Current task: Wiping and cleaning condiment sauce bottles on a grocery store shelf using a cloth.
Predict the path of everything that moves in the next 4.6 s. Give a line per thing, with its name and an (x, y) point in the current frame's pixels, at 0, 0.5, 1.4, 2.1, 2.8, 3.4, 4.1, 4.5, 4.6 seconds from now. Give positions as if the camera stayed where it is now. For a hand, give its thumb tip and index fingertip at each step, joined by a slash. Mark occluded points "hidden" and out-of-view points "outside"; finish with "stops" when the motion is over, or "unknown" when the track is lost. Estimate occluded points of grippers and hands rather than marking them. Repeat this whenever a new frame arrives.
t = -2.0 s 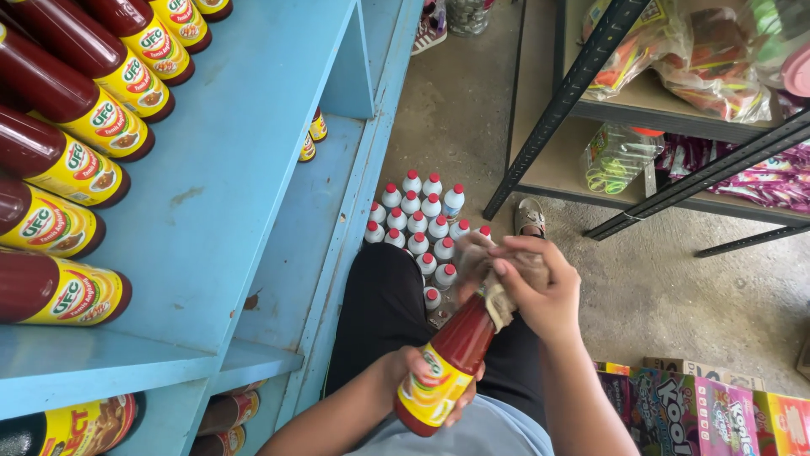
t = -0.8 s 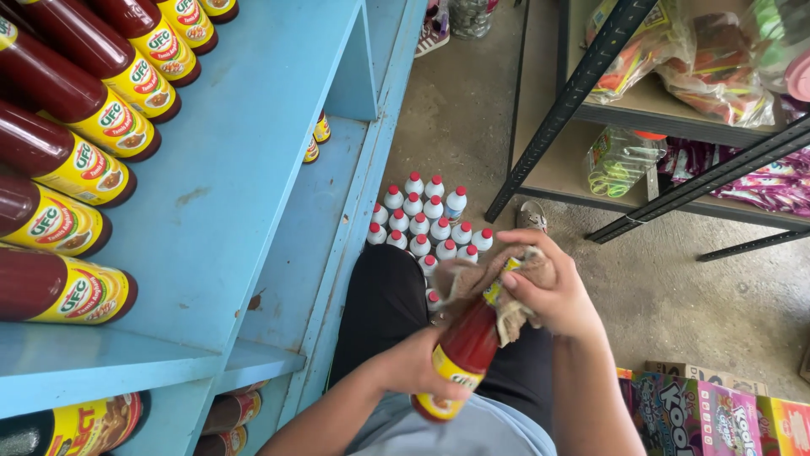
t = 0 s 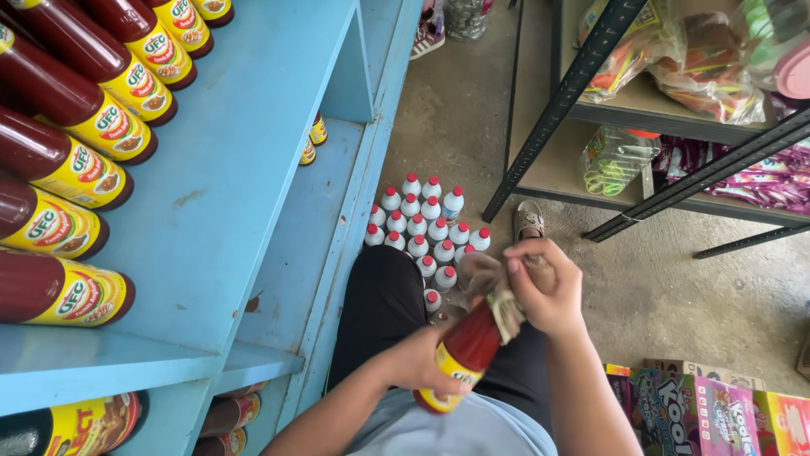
red ketchup bottle with yellow label: (467, 347) (463, 360) (475, 360) (450, 318) (462, 358) (462, 354) (465, 341) (466, 292) (468, 305)
beige cleaning cloth: (501, 291) (505, 322) (521, 319) (499, 316) (535, 315) (516, 301) (476, 310) (472, 312) (476, 302)
left hand: (462, 390)/(465, 345) (450, 407)/(467, 355) (465, 403)/(479, 349) (437, 348)/(429, 295) (451, 402)/(463, 341) (455, 397)/(456, 335) (455, 396)/(487, 373) (464, 346)/(440, 288) (471, 358)/(448, 300)
right hand: (510, 267)/(511, 258) (500, 297)/(497, 288) (526, 292)/(529, 281) (505, 275)/(505, 261) (524, 339)/(534, 335) (524, 292)/(545, 293) (482, 295)/(504, 247) (461, 294)/(524, 249) (480, 283)/(546, 236)

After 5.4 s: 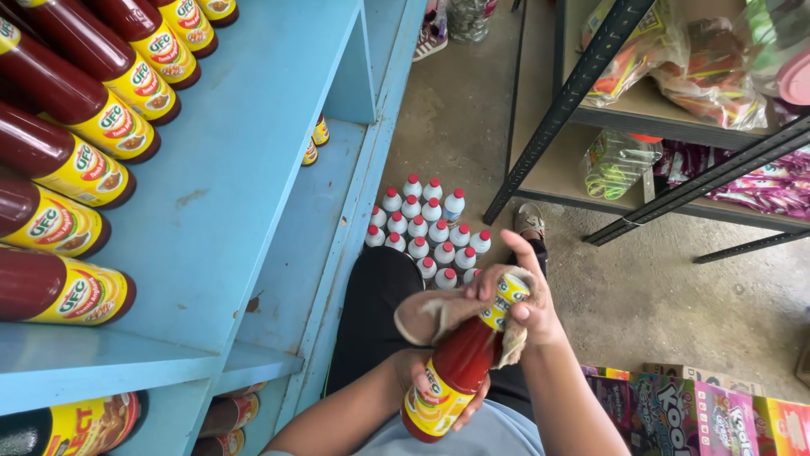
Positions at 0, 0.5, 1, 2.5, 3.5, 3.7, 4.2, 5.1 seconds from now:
red ketchup bottle with yellow label: (462, 357) (502, 325) (495, 340) (496, 318) (482, 319) (493, 330) (490, 339) (489, 358)
beige cleaning cloth: (458, 313) (502, 280) (484, 290) (455, 303) (447, 304) (482, 287) (488, 268) (463, 314)
left hand: (431, 393)/(476, 392) (488, 388)/(484, 331) (467, 390)/(493, 356) (472, 382)/(479, 344) (463, 381)/(484, 346) (471, 384)/(488, 350) (462, 389)/(486, 360) (435, 385)/(485, 409)
right hand: (520, 304)/(511, 229) (553, 290)/(589, 231) (556, 299)/(564, 219) (527, 353)/(489, 276) (514, 340)/(489, 271) (548, 308)/(521, 253) (559, 280)/(553, 210) (569, 307)/(532, 227)

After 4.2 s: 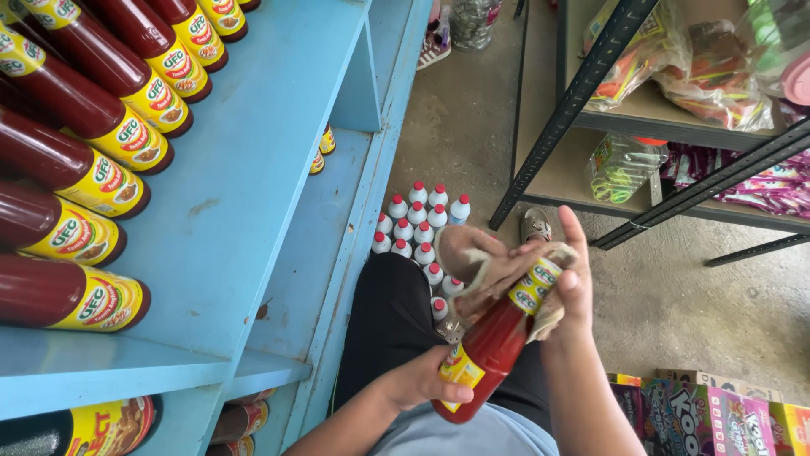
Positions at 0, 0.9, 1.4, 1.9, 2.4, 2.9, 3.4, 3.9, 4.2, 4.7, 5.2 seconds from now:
red ketchup bottle with yellow label: (494, 342) (493, 361) (481, 290) (479, 316) (463, 285) (488, 308) (486, 314) (490, 320) (493, 369) (504, 343) (476, 322)
beige cleaning cloth: (491, 271) (467, 317) (481, 293) (447, 303) (491, 311) (479, 265) (477, 274) (484, 267) (497, 309) (508, 289) (460, 274)
left hand: (466, 392)/(490, 362) (440, 387)/(489, 411) (478, 359)/(461, 316) (453, 363)/(484, 348) (466, 347)/(453, 306) (479, 376)/(475, 327) (475, 380)/(460, 319) (476, 385)/(466, 325) (438, 379)/(486, 418) (470, 411)/(489, 341) (465, 377)/(466, 325)
right hand: (562, 282)/(555, 213) (572, 310)/(535, 230) (496, 293)/(546, 235) (520, 325)/(474, 272) (517, 318)/(507, 248) (534, 296)/(542, 248) (522, 324)/(532, 261) (535, 301)/(548, 239) (585, 308)/(546, 259) (581, 295)/(567, 260) (510, 296)/(513, 237)

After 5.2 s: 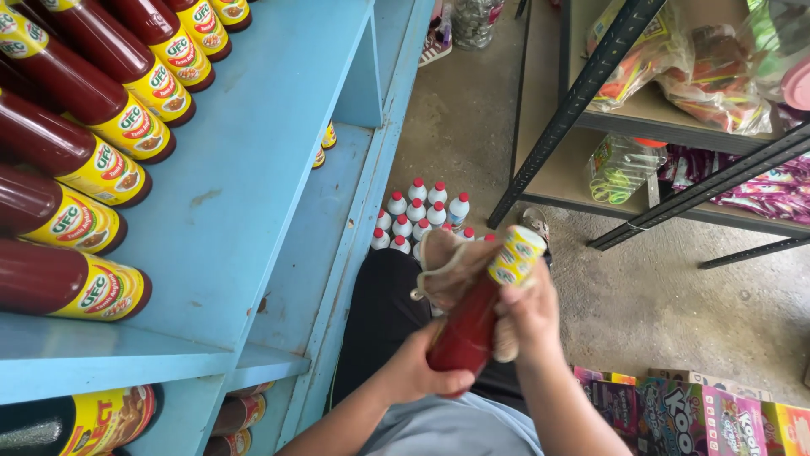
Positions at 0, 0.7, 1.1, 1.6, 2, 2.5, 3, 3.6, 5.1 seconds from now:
red ketchup bottle with yellow label: (476, 319) (468, 315) (471, 312) (480, 345) (490, 329) (459, 304) (429, 285) (434, 261) (408, 266)
beige cleaning cloth: (461, 271) (466, 262) (455, 266) (473, 281) (488, 279) (482, 318) (465, 297) (449, 341) (457, 311)
left hand: (465, 374)/(465, 323) (463, 349)/(467, 318) (452, 338)/(467, 317) (443, 340)/(487, 368) (494, 387)/(475, 325) (461, 344)/(455, 294) (429, 332)/(438, 277) (437, 310)/(407, 257) (389, 278)/(425, 255)
right hand: (512, 293)/(514, 235) (506, 279)/(517, 241) (509, 290)/(505, 241) (531, 284)/(512, 247) (541, 281)/(546, 252) (494, 323)/(504, 266) (464, 316)/(477, 264) (425, 340)/(456, 273) (453, 340)/(463, 302)

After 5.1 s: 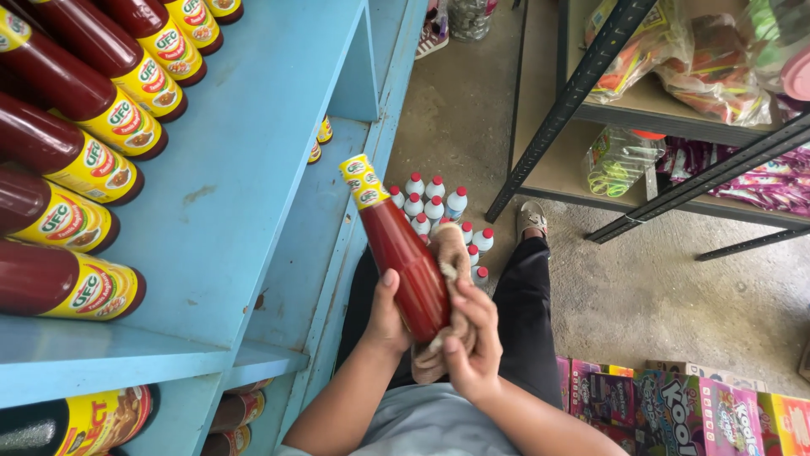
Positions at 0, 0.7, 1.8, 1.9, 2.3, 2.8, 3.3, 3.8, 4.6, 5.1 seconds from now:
red ketchup bottle with yellow label: (404, 260) (434, 250) (427, 251) (434, 245) (427, 243) (406, 260) (390, 272) (387, 278) (395, 281) (390, 274)
beige cleaning cloth: (453, 304) (481, 277) (449, 351) (447, 349) (477, 279) (452, 304) (460, 307) (452, 339) (454, 353) (475, 329)
left hand: (384, 271)/(422, 248) (430, 281)/(457, 247) (416, 283)/(438, 222) (424, 276)/(419, 214) (421, 276)/(432, 238) (414, 301)/(416, 239) (441, 308)/(405, 239) (435, 307)/(398, 251) stops
right hand: (449, 333)/(459, 295) (441, 333)/(457, 318) (475, 294)/(464, 264) (472, 300)/(472, 268) (436, 337)/(444, 318) (458, 303)/(460, 258) (479, 279)/(481, 243) (463, 287)/(458, 252) (467, 292)/(452, 263) (490, 281)/(467, 259)

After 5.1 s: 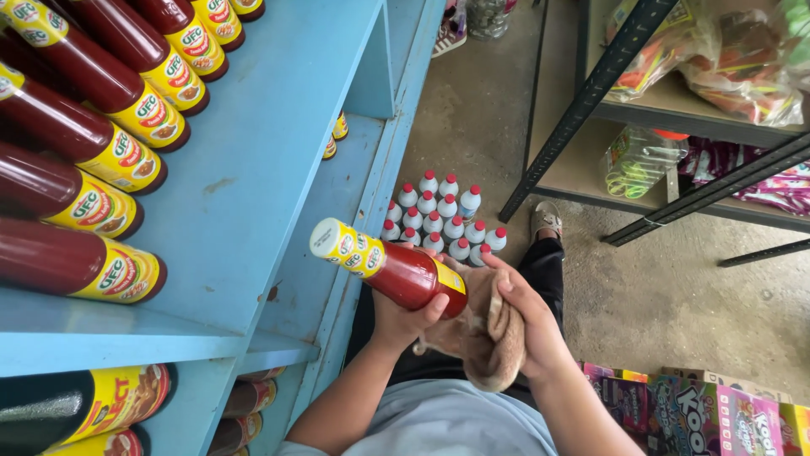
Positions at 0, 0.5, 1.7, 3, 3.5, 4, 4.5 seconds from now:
red ketchup bottle with yellow label: (400, 272) (413, 278) (408, 274) (451, 282) (469, 341) (456, 364) (465, 345)
beige cleaning cloth: (483, 329) (470, 340) (464, 355) (513, 273) (505, 302) (498, 330) (474, 329)
left hand: (446, 302)/(412, 250) (453, 306)/(421, 254) (448, 300)/(414, 248) (473, 321)/(445, 269) (470, 385)/(483, 325) (448, 402)/(481, 359) (438, 375)/(479, 358)
right hand: (500, 281)/(477, 259) (482, 286)/(455, 269) (479, 292)/(450, 275) (491, 321)/(534, 285) (508, 293)/(519, 261) (505, 343)/(509, 314) (488, 305)/(482, 289)

